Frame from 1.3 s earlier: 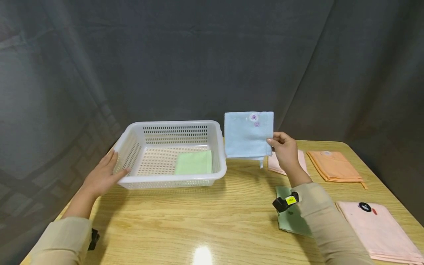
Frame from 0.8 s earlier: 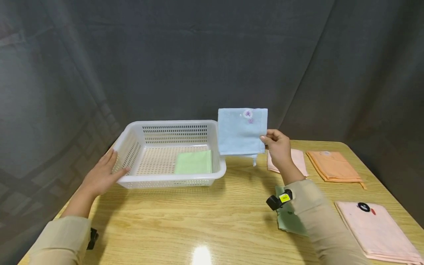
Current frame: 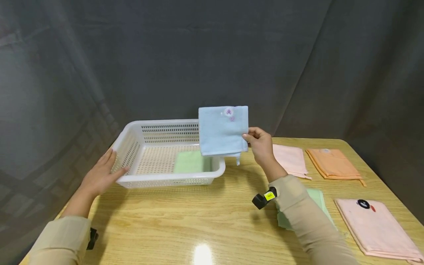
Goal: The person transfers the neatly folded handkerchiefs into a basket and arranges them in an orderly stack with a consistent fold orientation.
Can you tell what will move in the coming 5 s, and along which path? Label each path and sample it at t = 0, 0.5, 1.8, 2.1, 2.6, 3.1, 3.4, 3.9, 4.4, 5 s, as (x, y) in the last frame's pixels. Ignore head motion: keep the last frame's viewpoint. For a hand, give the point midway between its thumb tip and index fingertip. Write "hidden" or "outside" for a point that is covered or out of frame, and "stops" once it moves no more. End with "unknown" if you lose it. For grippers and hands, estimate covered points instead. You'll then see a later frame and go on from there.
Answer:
light blue folded handkerchief: (223, 131) (213, 133) (199, 139) (198, 141) (193, 143) (192, 146) (191, 147) (193, 150) (186, 150) (183, 151)
right hand: (246, 133) (236, 135) (221, 140) (219, 142) (214, 143) (211, 144) (208, 145) (205, 144) (197, 142) (195, 146)

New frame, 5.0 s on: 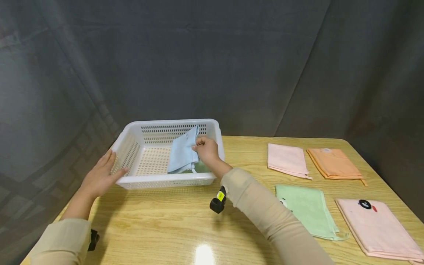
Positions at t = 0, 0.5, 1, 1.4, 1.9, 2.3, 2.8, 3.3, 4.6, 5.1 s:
light blue folded handkerchief: (183, 152) (187, 155) (188, 159) (189, 159) (190, 159) (190, 159) (194, 159) stops
right hand: (195, 146) (199, 150) (205, 155) (205, 153) (205, 154) (205, 156) (198, 153) (205, 149) (230, 146) (239, 146)

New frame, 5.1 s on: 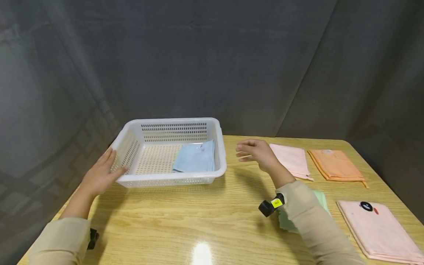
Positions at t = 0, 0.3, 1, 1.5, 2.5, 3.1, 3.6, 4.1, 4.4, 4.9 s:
right hand: (240, 146) (246, 146) (260, 148) (269, 150) (289, 156) (297, 159) (304, 161) (308, 164) (309, 168) unknown

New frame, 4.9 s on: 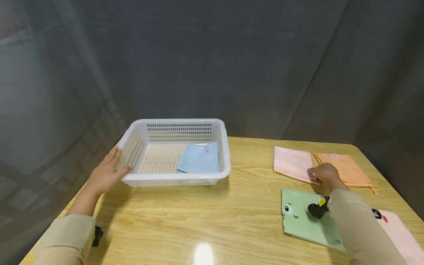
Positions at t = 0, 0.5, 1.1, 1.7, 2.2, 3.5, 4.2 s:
plain pale pink folded handkerchief: hidden hidden (291, 161) (295, 158) (295, 154) (280, 143) (271, 136)

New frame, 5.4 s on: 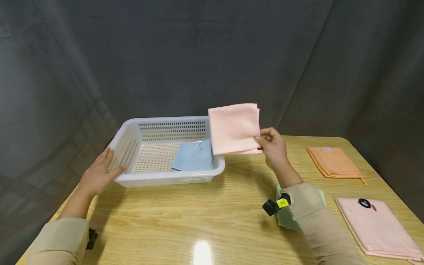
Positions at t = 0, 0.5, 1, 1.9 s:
plain pale pink folded handkerchief: (235, 130) (221, 131) (209, 136) (199, 142)
right hand: (260, 135) (245, 136) (233, 139) (217, 143)

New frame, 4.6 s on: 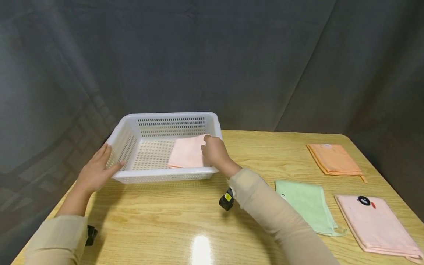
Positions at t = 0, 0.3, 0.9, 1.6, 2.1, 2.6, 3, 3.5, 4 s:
right hand: (206, 144) (203, 141) (211, 142) (234, 153) (250, 162) (265, 167) (279, 172) (295, 176) (312, 180)

